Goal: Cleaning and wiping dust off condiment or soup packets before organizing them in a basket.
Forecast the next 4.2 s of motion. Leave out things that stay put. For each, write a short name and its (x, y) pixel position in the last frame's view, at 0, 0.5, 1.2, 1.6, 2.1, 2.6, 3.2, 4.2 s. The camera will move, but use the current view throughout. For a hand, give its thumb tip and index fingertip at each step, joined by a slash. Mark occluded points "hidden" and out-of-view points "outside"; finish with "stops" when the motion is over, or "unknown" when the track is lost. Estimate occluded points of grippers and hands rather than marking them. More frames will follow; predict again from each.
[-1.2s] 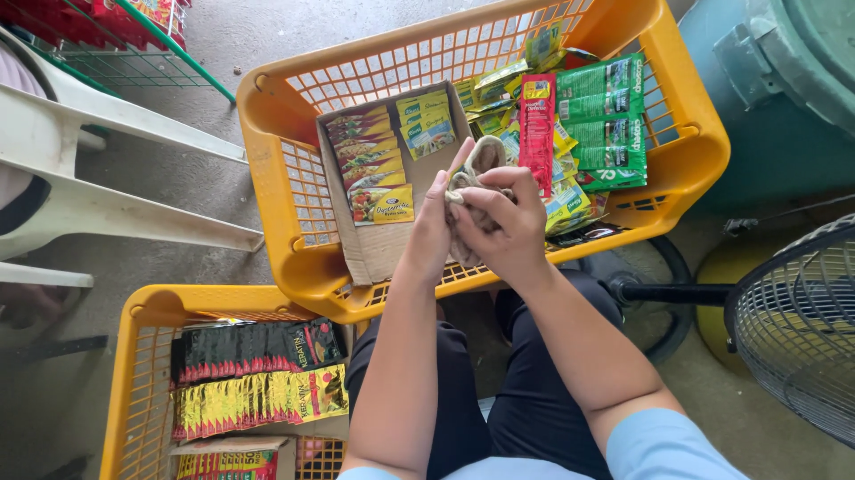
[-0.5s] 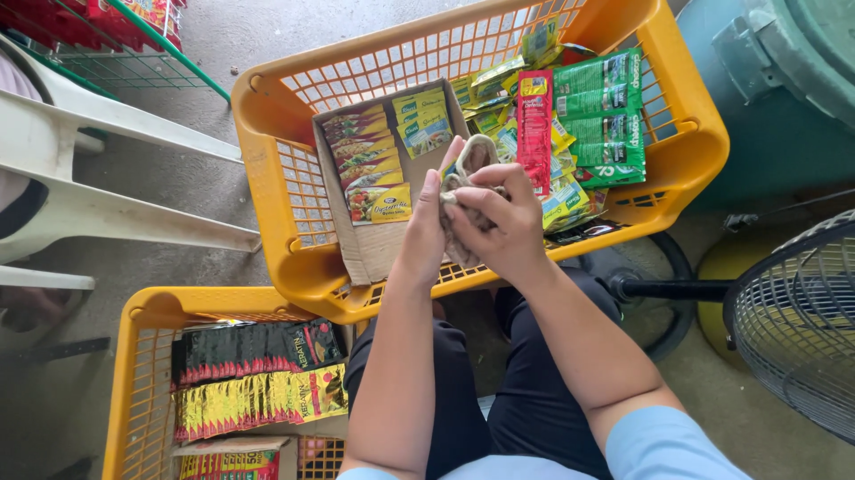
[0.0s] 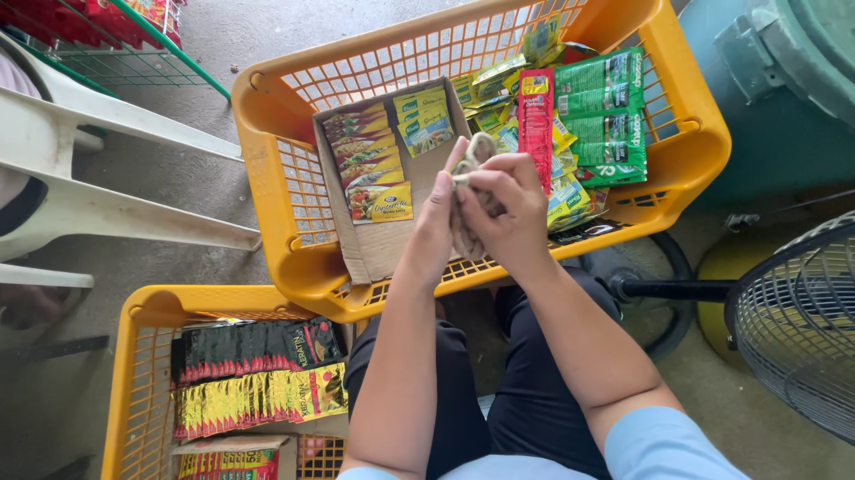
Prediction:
crumpled beige cloth: (473, 191) (466, 200) (464, 204) (453, 217) (463, 208) (474, 194) (460, 203) (462, 213)
left hand: (443, 174)/(461, 136) (444, 185)/(459, 137) (439, 177)/(466, 138) (420, 173)/(446, 130) (428, 173)/(453, 134) (442, 176)/(459, 135) (429, 168)/(455, 130) (429, 168)/(454, 135)
right hand: (461, 188)/(467, 178) (459, 188)/(470, 139) (451, 213)/(454, 178) (438, 225)/(435, 196) (451, 205)/(449, 170) (462, 183)/(464, 158) (445, 199)/(445, 173) (448, 204)/(448, 179)

